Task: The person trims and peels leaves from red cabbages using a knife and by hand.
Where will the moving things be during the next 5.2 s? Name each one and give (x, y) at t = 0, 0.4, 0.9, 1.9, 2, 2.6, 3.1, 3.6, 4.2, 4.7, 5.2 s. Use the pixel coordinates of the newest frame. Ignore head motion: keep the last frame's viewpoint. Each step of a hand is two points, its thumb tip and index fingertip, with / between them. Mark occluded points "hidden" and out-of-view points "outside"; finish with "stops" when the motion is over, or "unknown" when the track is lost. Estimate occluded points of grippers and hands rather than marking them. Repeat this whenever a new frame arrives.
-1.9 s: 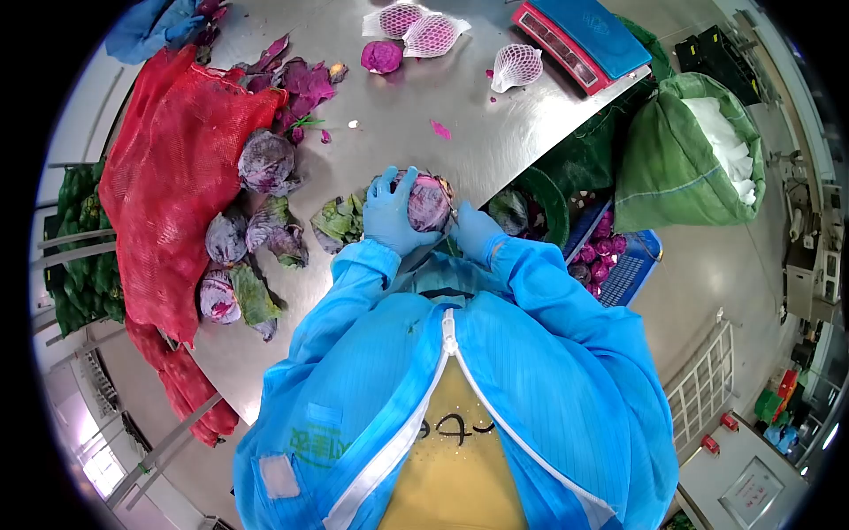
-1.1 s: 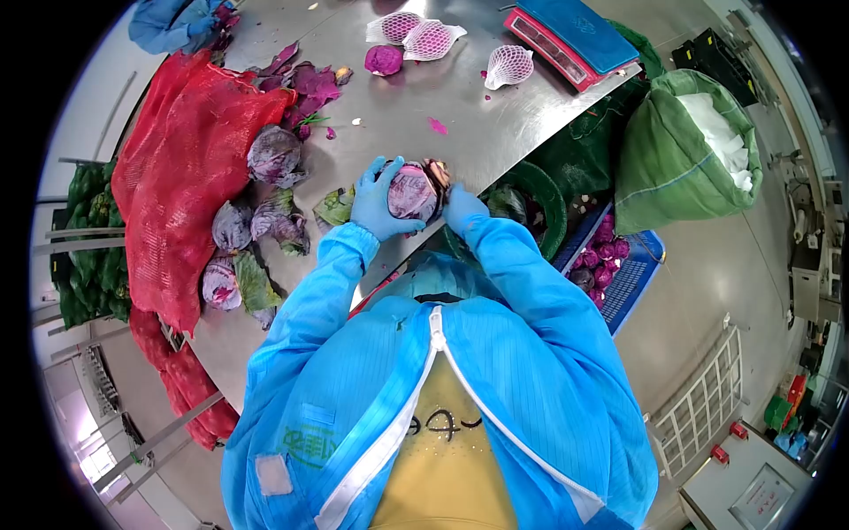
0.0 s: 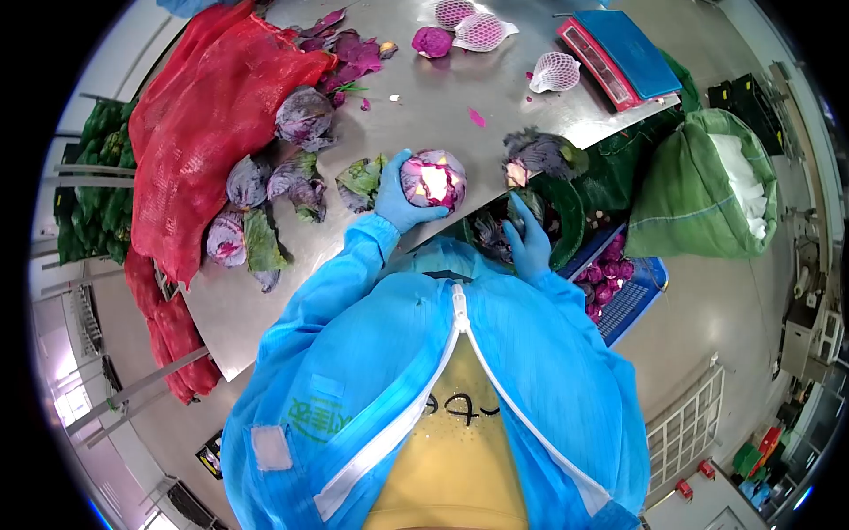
red cabbage head: (432, 183) (435, 175) (430, 177) (428, 178) (418, 180) (413, 177) (425, 179) (417, 174) (428, 167) (423, 166) (432, 170)
small knife: (512, 205) (460, 165) (463, 156) (472, 160) (494, 161) (431, 153) (446, 132) (491, 174) (456, 147) (445, 156) (470, 147)
dark outer cabbage leaves with stem: (541, 156) (515, 122) stops
left hand: (440, 208)/(401, 153) (443, 208)/(420, 141) (444, 212)/(403, 150) (443, 202)/(401, 152) (431, 203)/(388, 158) (427, 200)/(386, 159) (432, 208)/(396, 152) (426, 187)/(378, 159) (427, 182)/(399, 140) (443, 196)/(400, 135) (448, 197)/(408, 139)
right hand: (505, 225)/(518, 197) (458, 173)/(464, 152) (467, 176)/(475, 157) (462, 168)/(474, 155) (478, 170)/(486, 164) (438, 185)/(451, 170) (442, 168)/(463, 143) (489, 186)/(496, 178) (453, 161)/(458, 145) (446, 168)/(455, 149) (477, 151)/(471, 166)

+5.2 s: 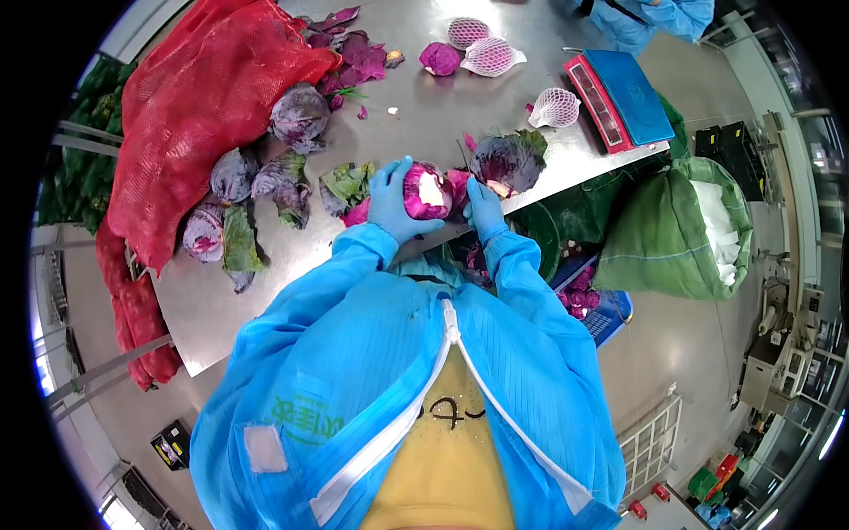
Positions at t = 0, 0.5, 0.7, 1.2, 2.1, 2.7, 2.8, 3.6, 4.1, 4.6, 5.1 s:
red cabbage head: (424, 193) (408, 195) (407, 198) (407, 205) (403, 200) (370, 212) (371, 213) (412, 209) (420, 209) (429, 213) (420, 220)
small knife: (463, 175) (488, 170) (423, 155) (448, 160) (445, 165) (433, 176) (431, 178) (413, 197) (427, 197) (444, 205) (516, 193)
broad purple cabbage leaf: hidden hidden hidden (427, 168) (434, 193) (444, 220) (470, 217) hidden hidden hidden hidden
left hand: (436, 223)/(405, 159) (415, 225)/(388, 161) (415, 231)/(392, 163) (408, 239)/(395, 172) (415, 229)/(378, 171) (373, 207)/(341, 202) (380, 215)/(344, 195) (425, 240)/(387, 178) (432, 241)/(397, 175) (439, 244)/(402, 180) (430, 252)/(403, 186)
right hand: (469, 179)/(459, 192) (467, 190)/(483, 184) (423, 192)/(441, 166) (444, 172)/(455, 165) (445, 193)/(454, 193) (461, 219)/(470, 212) (486, 225)/(502, 216) (431, 220)/(441, 189) (442, 217)/(451, 191) (453, 206)/(457, 193) (495, 212)/(515, 206)

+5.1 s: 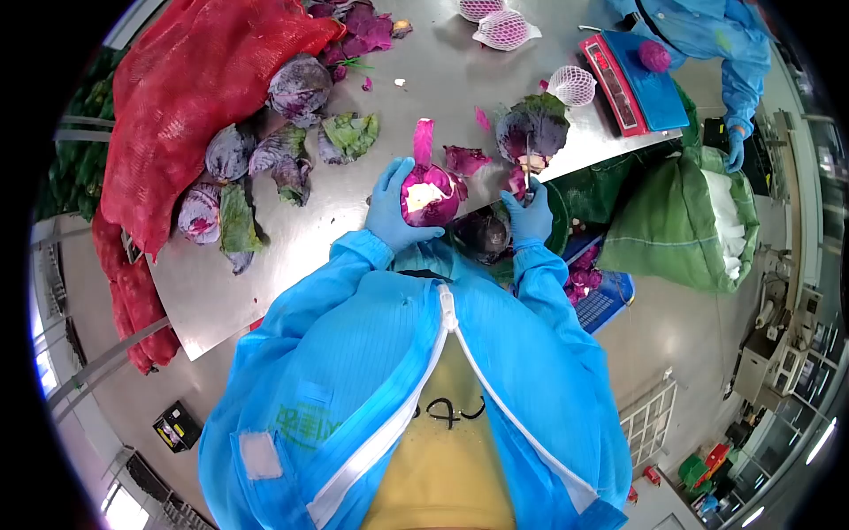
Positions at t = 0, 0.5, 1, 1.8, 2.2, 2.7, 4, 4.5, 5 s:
red cabbage head: (428, 197) (438, 201) (427, 204) (412, 190) (419, 182) (431, 183) (428, 186) (405, 192) (415, 194)
small knife: (528, 172) (457, 162) (492, 197) (413, 167) (448, 182) (466, 165) (506, 185) (441, 184) (506, 168)
left hand: (438, 231)/(411, 162) (445, 235)/(427, 164) (431, 237)/(409, 169) (422, 224)/(399, 157) (432, 216)/(400, 151) (444, 214)/(407, 151) (442, 220)/(406, 153) (417, 226)/(384, 157) (415, 230)/(389, 154)
right hand: (505, 190)/(526, 185) (463, 189)/(470, 188) (481, 200)/(486, 204) (427, 205)/(433, 179) (451, 198)/(461, 192) (447, 188)/(458, 178) (484, 197)/(494, 195) (427, 198)/(438, 179) (471, 189)/(484, 193)

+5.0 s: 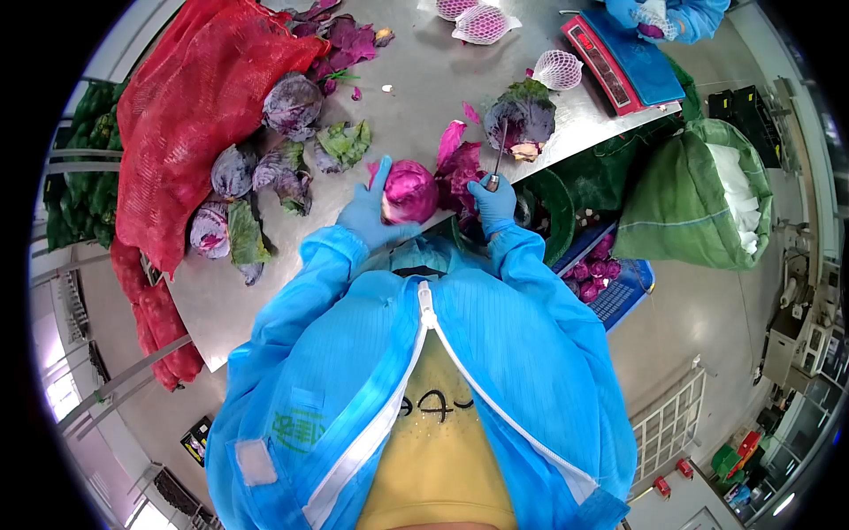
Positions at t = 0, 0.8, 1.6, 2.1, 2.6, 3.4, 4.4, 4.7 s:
red cabbage head: (407, 192) (429, 184) (430, 175) (436, 178) (401, 194) (397, 189) (398, 174) (400, 176)
small knife: (499, 159) (431, 177) (434, 164) (465, 145) (491, 152) (388, 168) (430, 167) (434, 157)
left hand: (411, 228)/(378, 157) (434, 218)/(409, 155) (442, 206)/(402, 150) (446, 208)/(406, 153) (413, 230)/(378, 169) (408, 217)/(382, 157) (410, 198)/(374, 153) (414, 200)/(373, 158)
right hand: (467, 183)/(480, 186) (447, 203)/(459, 167) (448, 188)/(456, 161) (471, 164)/(475, 155) (470, 172)/(485, 177) (419, 196)/(418, 174) (418, 189)/(442, 166) (421, 188)/(442, 173)

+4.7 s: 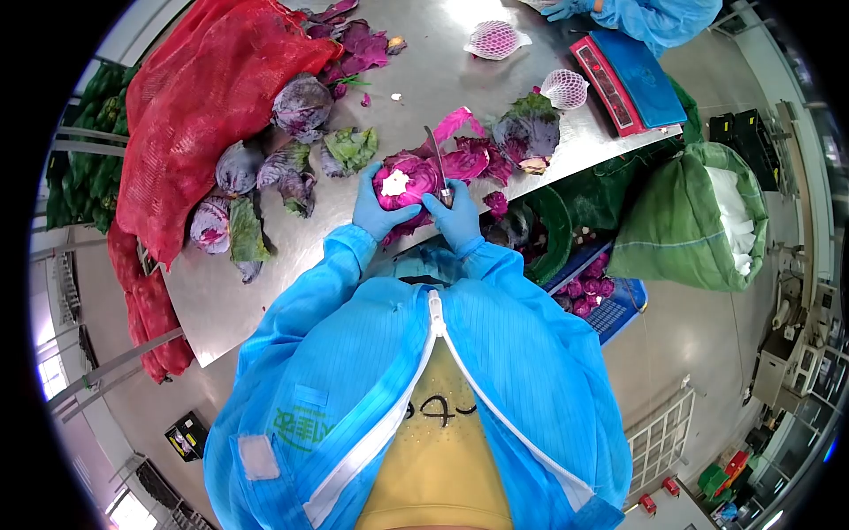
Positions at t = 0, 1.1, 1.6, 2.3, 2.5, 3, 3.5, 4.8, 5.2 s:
red cabbage head: (405, 185) (396, 196) (398, 190) (395, 197) (385, 196) (400, 206) (426, 186) (437, 192) (444, 191)
small knife: (439, 168) (419, 158) (398, 196) (437, 157) (440, 179) (515, 221) (467, 157) hidden (468, 181)
left hand: (417, 209)/(379, 166) (385, 218)/(371, 168) (416, 216)/(377, 166) (408, 222)/(360, 175) (383, 199)/(371, 183) (373, 190)/(396, 200) (415, 217)/(396, 142) (449, 226)/(410, 169) (460, 224)/(419, 167)
right hand: (424, 198)/(446, 185) (419, 180)/(419, 160) (425, 200)/(431, 186) (429, 182)/(435, 174) (426, 197)/(423, 204) (496, 237)/(506, 224) (456, 179)/(459, 168) (457, 200)/(467, 169) (467, 200)/(475, 174)

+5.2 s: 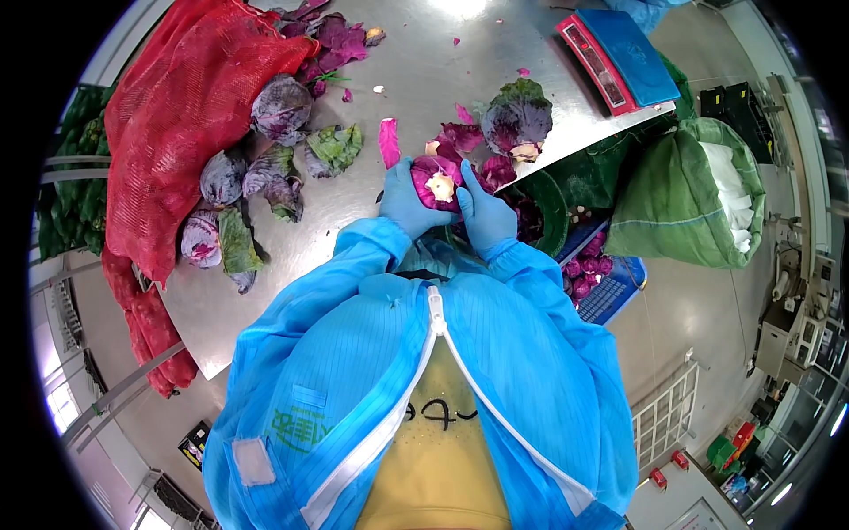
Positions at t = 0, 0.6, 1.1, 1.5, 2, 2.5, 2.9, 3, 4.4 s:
red cabbage head: (435, 184) (451, 179) (443, 187) (422, 199) (415, 193) (421, 185) (419, 179) (416, 177) (422, 194)
small knife: (459, 172) (462, 158) (472, 156) (488, 176) (423, 183) (451, 190) (473, 178) (456, 167) (457, 183)
left hand: (454, 217)/(407, 161) (467, 211)/(423, 151) (451, 219)/(417, 156) (428, 239)/(399, 166) (414, 230)/(404, 157) (421, 218)/(405, 154) (427, 205)/(392, 147) (423, 199)/(375, 156) (406, 188)/(415, 187)
right hand: (459, 193)/(465, 164) (472, 181)/(479, 162) (466, 160)/(476, 153) (467, 184)/(479, 164) (442, 205)/(441, 180) (455, 212)/(461, 195) (451, 190)/(478, 163) (430, 197)/(453, 160) (457, 211)/(469, 196)

